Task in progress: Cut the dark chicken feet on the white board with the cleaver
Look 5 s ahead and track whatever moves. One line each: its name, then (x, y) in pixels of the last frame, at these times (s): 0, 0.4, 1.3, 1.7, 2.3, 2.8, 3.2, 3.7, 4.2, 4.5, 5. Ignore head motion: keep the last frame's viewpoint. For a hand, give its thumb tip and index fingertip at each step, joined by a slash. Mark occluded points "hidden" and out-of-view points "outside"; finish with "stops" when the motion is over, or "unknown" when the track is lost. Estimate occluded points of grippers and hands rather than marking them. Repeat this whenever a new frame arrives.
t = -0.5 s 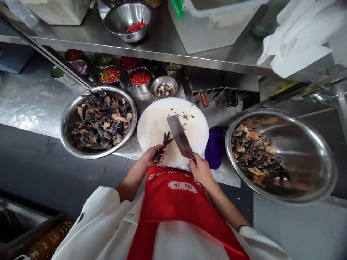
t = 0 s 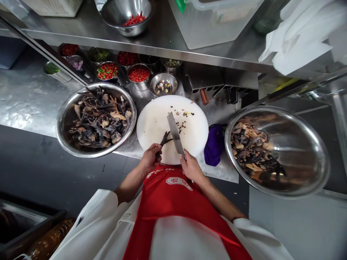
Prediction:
steel cleaver: (176, 134) (172, 116) (174, 121) (167, 116) (166, 115) (166, 110) (163, 114) (173, 115) (181, 127) (180, 120) (159, 126)
dark chicken foot: (163, 143) (163, 141) (158, 142) (158, 132) (158, 130) (160, 129) (159, 129) (155, 137) (150, 132) (156, 127) (157, 130)
left hand: (161, 147)/(159, 146) (165, 145)/(162, 146) (155, 148)/(153, 145) (155, 125)/(150, 126) (155, 123)/(151, 124) (156, 118)/(152, 119) (156, 119)/(152, 119) (156, 128)/(152, 123) (139, 125)/(138, 122) (151, 135)/(150, 134) (155, 143)/(156, 140)
right hand: (181, 156)/(179, 150) (178, 143)/(176, 138) (181, 137)/(179, 137) (176, 134)/(176, 134) (174, 133)/(174, 134) (171, 131)/(171, 132) (168, 134)/(168, 135) (178, 137)/(177, 138) (193, 142)/(195, 145) (187, 141)/(187, 144) (169, 145)/(168, 144)

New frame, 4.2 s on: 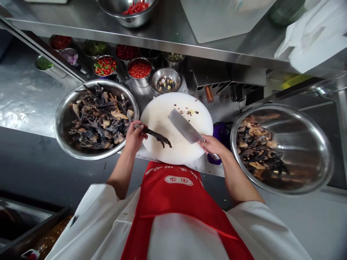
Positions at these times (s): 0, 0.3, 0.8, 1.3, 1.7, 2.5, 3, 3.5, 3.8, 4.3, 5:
steel cleaver: (185, 127) (185, 120) (163, 127) (158, 122) (176, 104) (206, 139) (204, 141) (204, 139) (199, 139) (173, 136) (178, 120)
dark chicken foot: (156, 135) (161, 129) (162, 131) (165, 130) (170, 128) (227, 111) hidden hidden hidden hidden hidden
dark gray chicken foot: hidden hidden hidden hidden hidden hidden hidden hidden hidden (149, 118) (159, 136)
left hand: (143, 126)/(141, 123) (154, 136)/(153, 134) (159, 144)/(159, 140) (161, 142)/(161, 139) (162, 138)/(164, 130) (220, 117)/(216, 113) (150, 109)/(147, 104) (131, 121)/(129, 115) (129, 115)/(125, 114) (138, 122)/(135, 124) (160, 141)/(159, 149)
right hand: (198, 143)/(200, 145) (192, 142)/(193, 145) (173, 147)/(172, 145) (169, 140)/(169, 138) (182, 137)/(182, 136) (205, 161)/(203, 161) (204, 161)/(203, 162) (201, 158)/(201, 161) (193, 160)/(194, 164) (171, 163)/(175, 152) (179, 151)/(179, 144)

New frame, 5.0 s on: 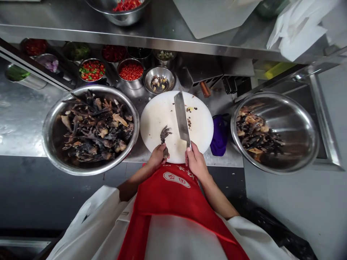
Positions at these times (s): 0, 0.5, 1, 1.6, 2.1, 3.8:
steel cleaver: (182, 118) (168, 121) (166, 121) (180, 126) (181, 141) (179, 116)
dark gray chicken foot: (164, 138) (164, 136) (164, 136) (150, 131) (142, 128) hidden
left hand: (166, 142)/(166, 151) (168, 142)/(168, 152) (167, 143)/(168, 152) (146, 145)/(142, 140) (140, 143)/(136, 139) unknown
right hand: (189, 150)/(186, 143) (175, 144)/(174, 139) (173, 145)/(172, 139) (196, 154)/(192, 150) (208, 155)/(206, 154) (187, 142)/(183, 139)

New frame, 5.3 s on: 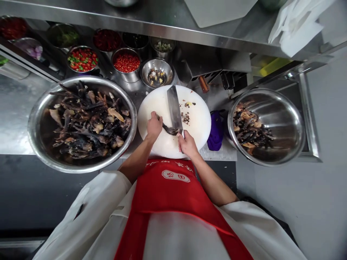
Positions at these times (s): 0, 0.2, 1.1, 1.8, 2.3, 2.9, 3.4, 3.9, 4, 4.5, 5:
steel cleaver: (175, 109) (176, 102) (172, 110) (177, 106) (171, 114) (177, 118) (165, 108) (156, 112) (154, 113) (184, 102) (207, 123)
dark gray chicken foot: (168, 129) (167, 130) (167, 130) (167, 131) (166, 133) (163, 134) (158, 124) (159, 122) (176, 123) (176, 123) (190, 130)
left hand: (160, 118)/(156, 114) (160, 118)/(157, 114) (159, 120)/(156, 115) (160, 121)/(156, 116) (159, 123)/(156, 118) (158, 123)/(155, 118) (156, 137)/(156, 131) (156, 136)/(157, 133) (157, 136)/(158, 134) (166, 131)/(168, 119) (189, 132)/(190, 127)
right hand: (178, 133)/(177, 135) (178, 134)/(178, 134) (177, 135)/(177, 134) (181, 136)/(179, 134) (176, 139)/(176, 138) (188, 142)/(188, 144) (175, 140)/(174, 135) unknown

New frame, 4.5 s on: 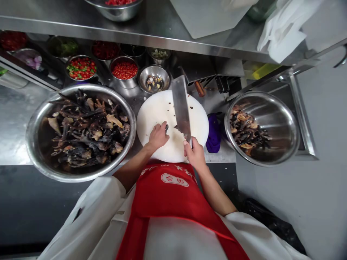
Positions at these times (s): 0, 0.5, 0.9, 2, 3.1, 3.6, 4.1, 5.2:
steel cleaver: (182, 107) (205, 126) (203, 125) (204, 129) (206, 130) (205, 130) (202, 130) (156, 119)
dark gray chicken foot: (178, 128) (189, 133) hidden hidden hidden hidden hidden hidden
tan chicken piece: hidden hidden hidden (112, 116) (259, 124) stops
tan chicken foot: hidden hidden hidden hidden hidden (96, 113) (161, 131) (161, 130)
left hand: (165, 135)/(167, 123) (188, 136)/(189, 130) (258, 130)/(254, 115) (107, 116)/(104, 116) (117, 117)/(113, 114) (92, 121)/(88, 119) (154, 139)/(153, 139) (156, 142)/(156, 140)
right hand: (184, 142)/(183, 140) (205, 149)/(202, 150) (212, 149)/(209, 148) (203, 151)/(205, 149) (201, 152)/(203, 149) (202, 151)/(203, 148) (198, 154)/(200, 146) (165, 144)/(163, 138)

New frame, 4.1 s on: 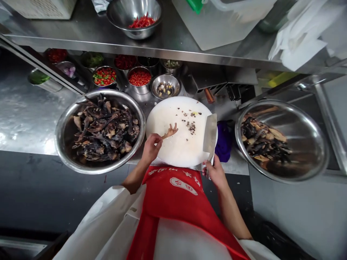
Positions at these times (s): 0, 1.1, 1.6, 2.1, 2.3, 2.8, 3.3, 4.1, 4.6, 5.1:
steel cleaver: (210, 136) (165, 122) (164, 125) (169, 108) (163, 126) (193, 129) (212, 148) (187, 137) (179, 137) hidden
tan chicken foot: (169, 133) (169, 132) (169, 134) (167, 136) (176, 134) (179, 133) hidden hidden hidden hidden
dark chicken foot: hidden hidden hidden hidden hidden hidden hidden hidden (129, 106) (169, 147)
left hand: (161, 141)/(161, 140) (164, 145)/(164, 143) (163, 143)/(163, 143) (162, 143)/(163, 142) (163, 143)/(163, 143) (172, 134)/(173, 133) (231, 125)/(229, 115) (136, 123)/(128, 116) (136, 111)/(137, 115) (170, 142)/(172, 148)
right hand: (205, 160)/(208, 152) (172, 146)/(170, 141) (175, 148)/(172, 142) (177, 148)/(175, 139) (172, 147)/(170, 142) (197, 161)/(194, 153) (215, 165)/(210, 167) (195, 162)/(191, 160) (189, 160)/(187, 160) unknown

